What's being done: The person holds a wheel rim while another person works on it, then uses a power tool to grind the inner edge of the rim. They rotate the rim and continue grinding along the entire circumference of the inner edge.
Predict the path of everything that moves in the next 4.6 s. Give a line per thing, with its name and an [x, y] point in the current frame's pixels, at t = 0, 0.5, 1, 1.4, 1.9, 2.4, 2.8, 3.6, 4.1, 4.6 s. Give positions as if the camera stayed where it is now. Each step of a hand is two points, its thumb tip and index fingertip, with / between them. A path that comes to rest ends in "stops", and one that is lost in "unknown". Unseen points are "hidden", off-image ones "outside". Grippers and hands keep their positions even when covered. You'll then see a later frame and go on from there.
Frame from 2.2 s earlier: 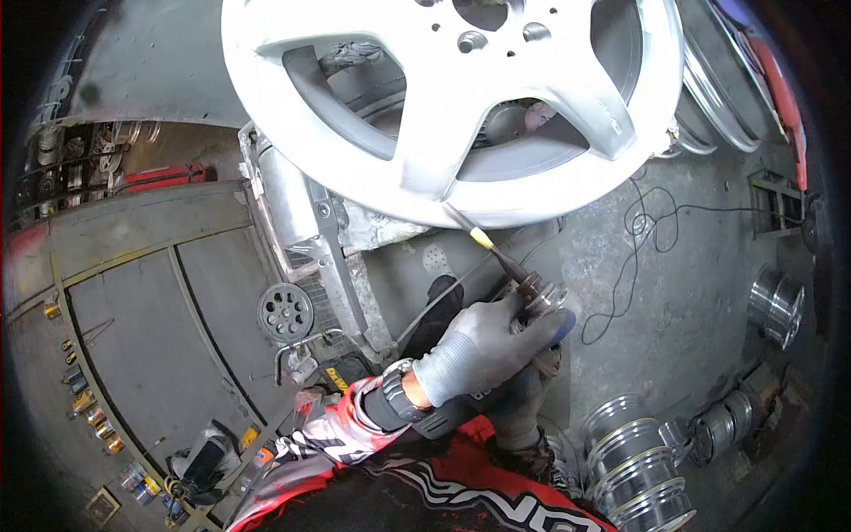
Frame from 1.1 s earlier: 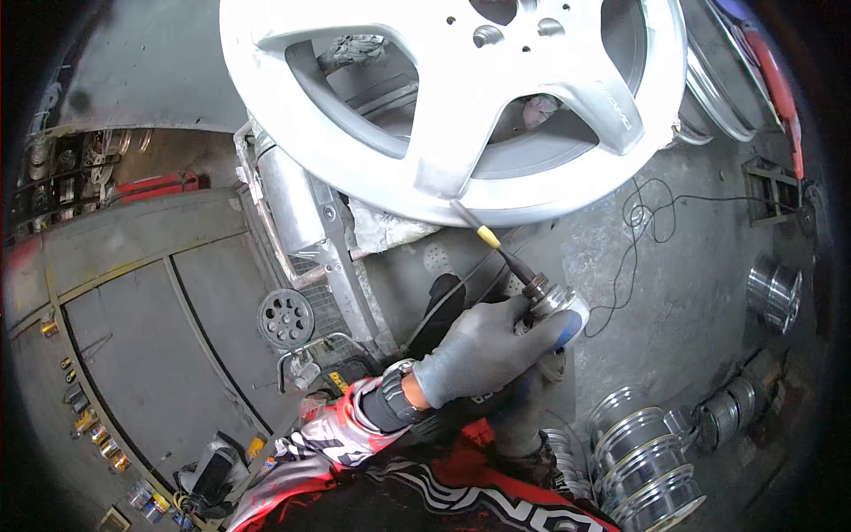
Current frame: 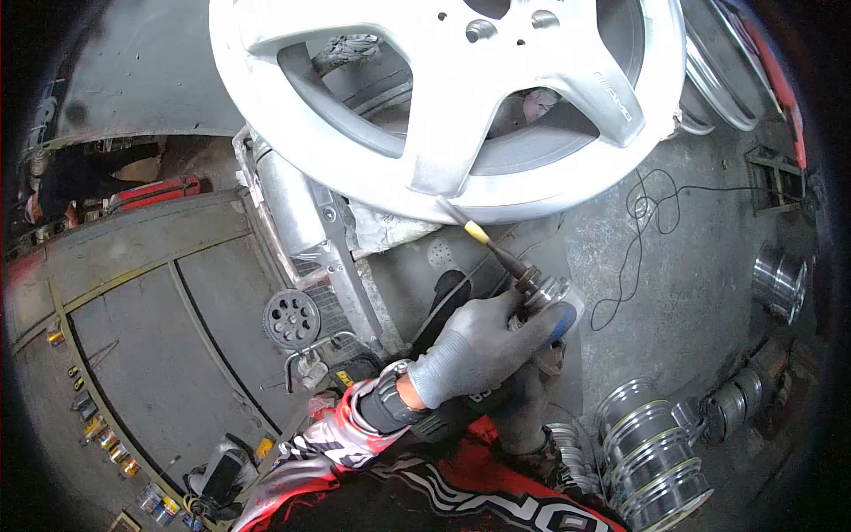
angle grinder with long sanding bit: [545, 294] [520, 278] [556, 300] [517, 287] [535, 300] [529, 299] [540, 308] [495, 289] [514, 307] [505, 301]
left hand: [549, 332]/[533, 312] [518, 313]/[519, 294] [559, 318]/[534, 312] [531, 308]/[504, 300] [539, 328]/[509, 315] [529, 321]/[496, 307] [546, 331]/[514, 318] [490, 323]/[465, 308] [503, 332]/[483, 317] [498, 326]/[474, 317]
right hand: [513, 353]/[525, 317] [482, 350]/[505, 305] [528, 363]/[524, 320] [484, 353]/[505, 307] [507, 352]/[491, 321] [507, 352]/[489, 319] [488, 358]/[479, 321] [467, 346]/[455, 314] [467, 353]/[463, 328] [470, 365]/[473, 318]

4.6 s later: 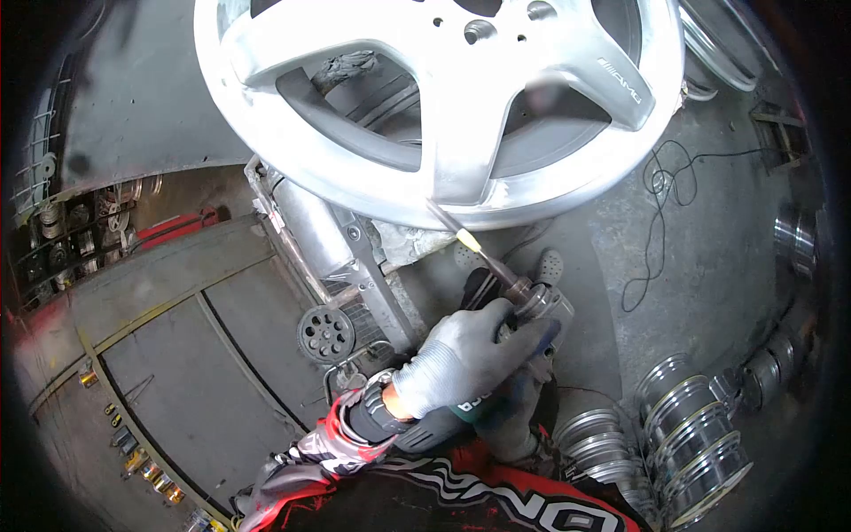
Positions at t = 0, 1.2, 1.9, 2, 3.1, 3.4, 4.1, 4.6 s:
angle grinder with long sanding bit: [539, 301] [537, 294] [565, 306] [571, 309] [512, 292] [562, 311] [577, 307] [585, 305]
left hand: [534, 327]/[509, 319] [535, 333]/[522, 313] [569, 327]/[535, 328] [575, 332]/[543, 328] [517, 331]/[490, 316] [552, 334]/[533, 326] [564, 330]/[551, 319] [578, 331]/[562, 316]
right hand: [510, 369]/[509, 321] [511, 362]/[516, 315] [545, 381]/[537, 324] [541, 370]/[539, 327] [484, 350]/[485, 318] [535, 367]/[516, 334] [540, 364]/[535, 331] [547, 361]/[542, 324]

